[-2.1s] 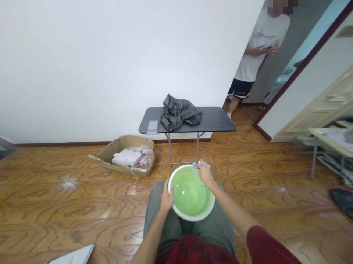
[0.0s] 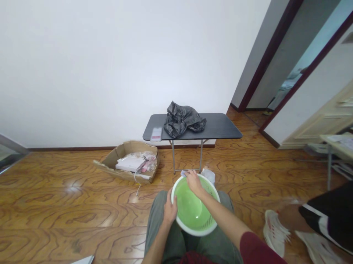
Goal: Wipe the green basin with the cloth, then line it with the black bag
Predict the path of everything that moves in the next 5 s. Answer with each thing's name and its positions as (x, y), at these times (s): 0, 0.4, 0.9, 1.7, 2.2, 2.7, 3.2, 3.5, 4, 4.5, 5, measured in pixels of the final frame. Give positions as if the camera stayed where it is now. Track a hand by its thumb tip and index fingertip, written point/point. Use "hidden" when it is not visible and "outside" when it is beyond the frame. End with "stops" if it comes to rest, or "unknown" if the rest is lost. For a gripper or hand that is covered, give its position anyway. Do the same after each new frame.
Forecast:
small grey cloth: (184, 173) (178, 178) (206, 180) (177, 178) (196, 173) (212, 186) (178, 177) (177, 178) (205, 176) (173, 182) (196, 173)
right hand: (189, 177)/(183, 175) (184, 182)/(178, 179) (210, 186)/(203, 180) (182, 181)/(177, 179) (202, 177)/(195, 173) (216, 191)/(211, 185) (183, 179)/(178, 178) (183, 180)/(178, 178) (209, 183)/(204, 178) (178, 184)/(173, 182) (202, 179)/(196, 173)

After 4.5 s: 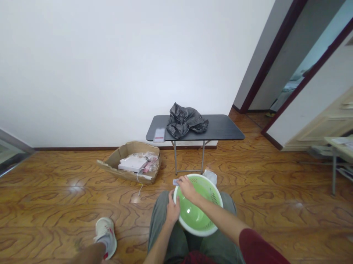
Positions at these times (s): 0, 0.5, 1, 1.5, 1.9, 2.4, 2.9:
small grey cloth: (176, 182) (199, 174) (194, 173) (175, 184) (200, 175) (217, 204) (184, 218)
right hand: (180, 184)/(176, 183) (204, 179)/(198, 174) (198, 178)/(193, 174) (180, 187)/(176, 186) (205, 180)/(200, 176) (221, 209)/(216, 209) (190, 227)/(182, 224)

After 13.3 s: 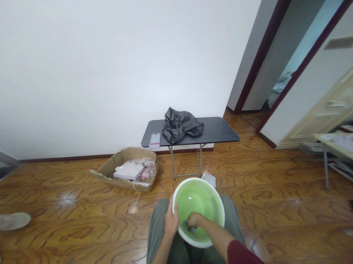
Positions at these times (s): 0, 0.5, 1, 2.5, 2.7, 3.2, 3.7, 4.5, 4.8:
small grey cloth: hidden hidden (181, 215) (202, 178) (185, 178) (187, 178) (209, 182) (180, 182) (190, 179)

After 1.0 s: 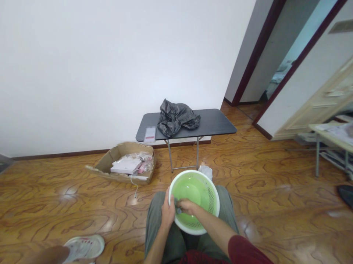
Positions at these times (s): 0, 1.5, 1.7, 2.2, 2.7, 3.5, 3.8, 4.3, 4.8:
small grey cloth: (178, 206) (198, 171) (181, 171) (183, 171) (205, 175) (176, 175) (186, 172) (202, 174) (193, 170)
right hand: (176, 199)/(177, 199) (204, 177)/(198, 172) (186, 176)/(180, 173) (189, 177)/(183, 172) (210, 182)/(204, 177) (182, 179)/(178, 177) (192, 178)/(186, 174) (207, 179)/(201, 176) (197, 174)/(193, 174)

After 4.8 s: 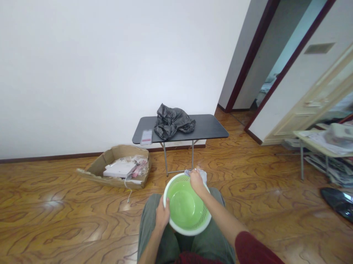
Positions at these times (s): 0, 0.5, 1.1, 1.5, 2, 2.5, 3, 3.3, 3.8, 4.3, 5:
small grey cloth: (188, 172) (193, 175) (201, 177) (170, 179) (180, 173) (204, 204) (173, 218) (196, 221) (201, 175) (168, 177) (190, 172)
right hand: (191, 176)/(187, 176) (198, 180)/(193, 177) (205, 185)/(199, 178) (175, 182)/(169, 180) (187, 176)/(180, 173) (210, 209)/(203, 207) (178, 227)/(170, 223) (201, 222)/(194, 222) (204, 178)/(200, 174) (173, 180)/(170, 181) (197, 176)/(190, 175)

